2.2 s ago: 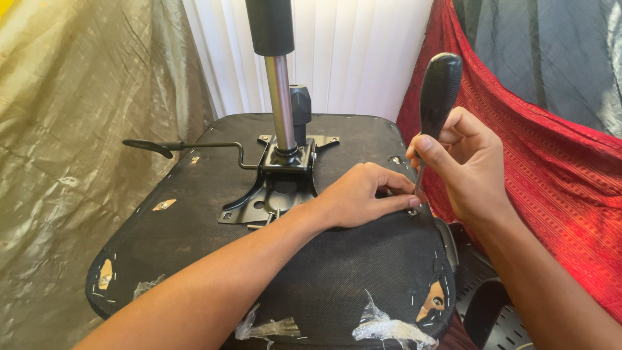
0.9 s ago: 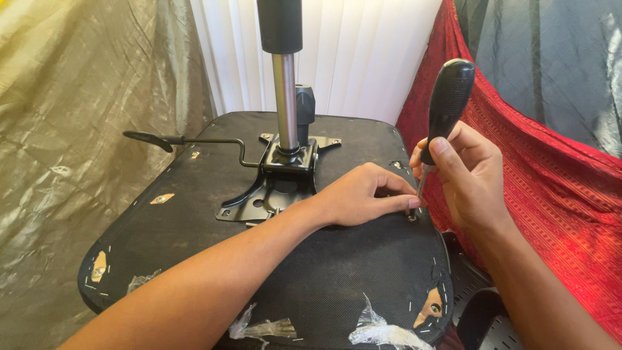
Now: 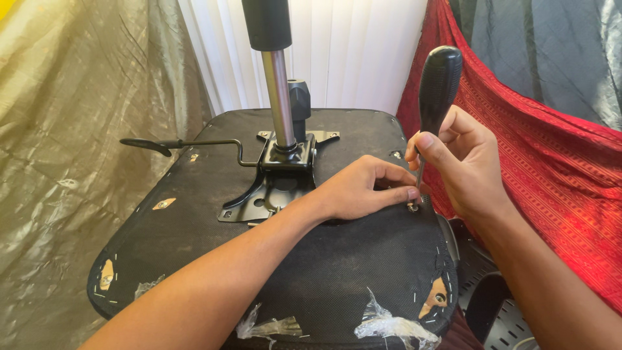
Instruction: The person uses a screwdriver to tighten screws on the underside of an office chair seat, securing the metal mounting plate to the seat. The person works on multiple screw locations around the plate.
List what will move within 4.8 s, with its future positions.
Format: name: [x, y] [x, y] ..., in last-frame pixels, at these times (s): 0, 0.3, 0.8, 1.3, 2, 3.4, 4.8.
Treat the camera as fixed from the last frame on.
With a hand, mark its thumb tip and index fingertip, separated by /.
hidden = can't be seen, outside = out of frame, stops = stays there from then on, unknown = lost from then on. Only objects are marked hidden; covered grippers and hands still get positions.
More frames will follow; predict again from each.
black-handled screwdriver: [435, 100] [443, 97] [444, 101] [445, 98] [453, 98] [455, 94] [455, 93]
left hand: [414, 197]/[419, 193] [414, 189]/[429, 182] [416, 190]/[431, 185] [416, 191]/[428, 184] [415, 192]/[434, 186] [419, 192]/[424, 190] [417, 192]/[422, 187]
right hand: [421, 135]/[430, 142] [429, 131]/[434, 140] [430, 137]/[437, 146] [448, 129]/[416, 143] [447, 132]/[426, 139] [448, 125]/[435, 120] [452, 120]/[437, 123]

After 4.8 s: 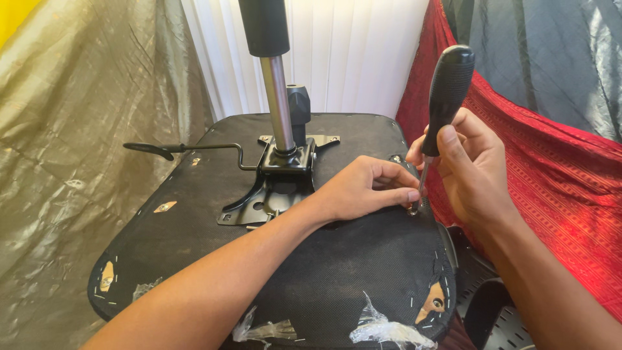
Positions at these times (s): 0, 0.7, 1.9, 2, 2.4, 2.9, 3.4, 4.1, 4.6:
right hand: [444, 125]/[430, 128] [448, 125]/[431, 131] [445, 123]/[417, 123] [433, 126]/[417, 127] [437, 129]/[416, 134] [450, 123]/[406, 133] [452, 123]/[408, 132] [452, 121]/[420, 128] [453, 123]/[413, 137]

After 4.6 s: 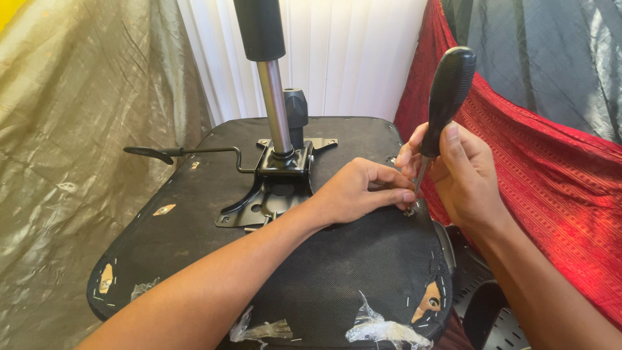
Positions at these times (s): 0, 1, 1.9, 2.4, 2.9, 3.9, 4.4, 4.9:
black-handled screwdriver: [446, 101] [449, 102] [443, 102] [439, 98] [436, 100] [447, 103] [449, 101] [419, 114]
left hand: [407, 196]/[414, 194] [410, 197]/[417, 195] [413, 196]/[413, 195] [413, 195]/[420, 190] [418, 196]/[416, 191] [425, 198]/[429, 190] [421, 195]/[429, 189] [426, 202]/[412, 195]
right hand: [455, 125]/[414, 139] [441, 129]/[412, 133] [431, 132]/[421, 125] [451, 122]/[407, 133] [439, 129]/[412, 138] [450, 130]/[431, 140] [458, 126]/[426, 124] [426, 152]/[423, 145]

